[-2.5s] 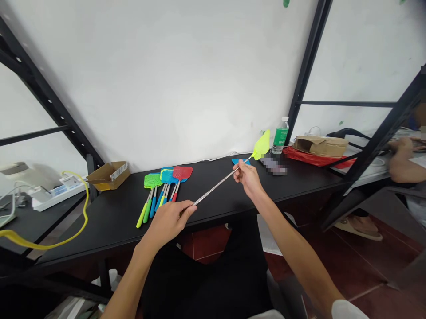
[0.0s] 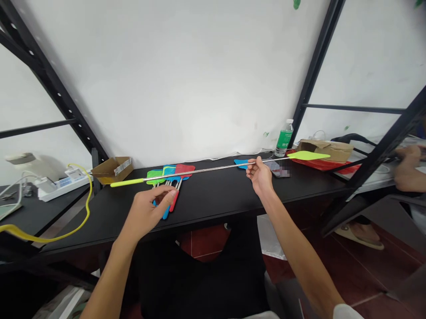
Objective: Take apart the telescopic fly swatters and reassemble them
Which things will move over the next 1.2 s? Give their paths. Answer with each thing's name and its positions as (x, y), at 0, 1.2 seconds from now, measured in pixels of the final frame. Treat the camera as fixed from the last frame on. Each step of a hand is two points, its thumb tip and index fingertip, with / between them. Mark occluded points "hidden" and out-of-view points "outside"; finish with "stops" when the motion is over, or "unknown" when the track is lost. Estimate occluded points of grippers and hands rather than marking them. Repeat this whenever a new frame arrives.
yellow-green telescopic fly swatter: (220, 168) (188, 176)
left hand: (173, 192)/(175, 194) (109, 183)/(107, 203)

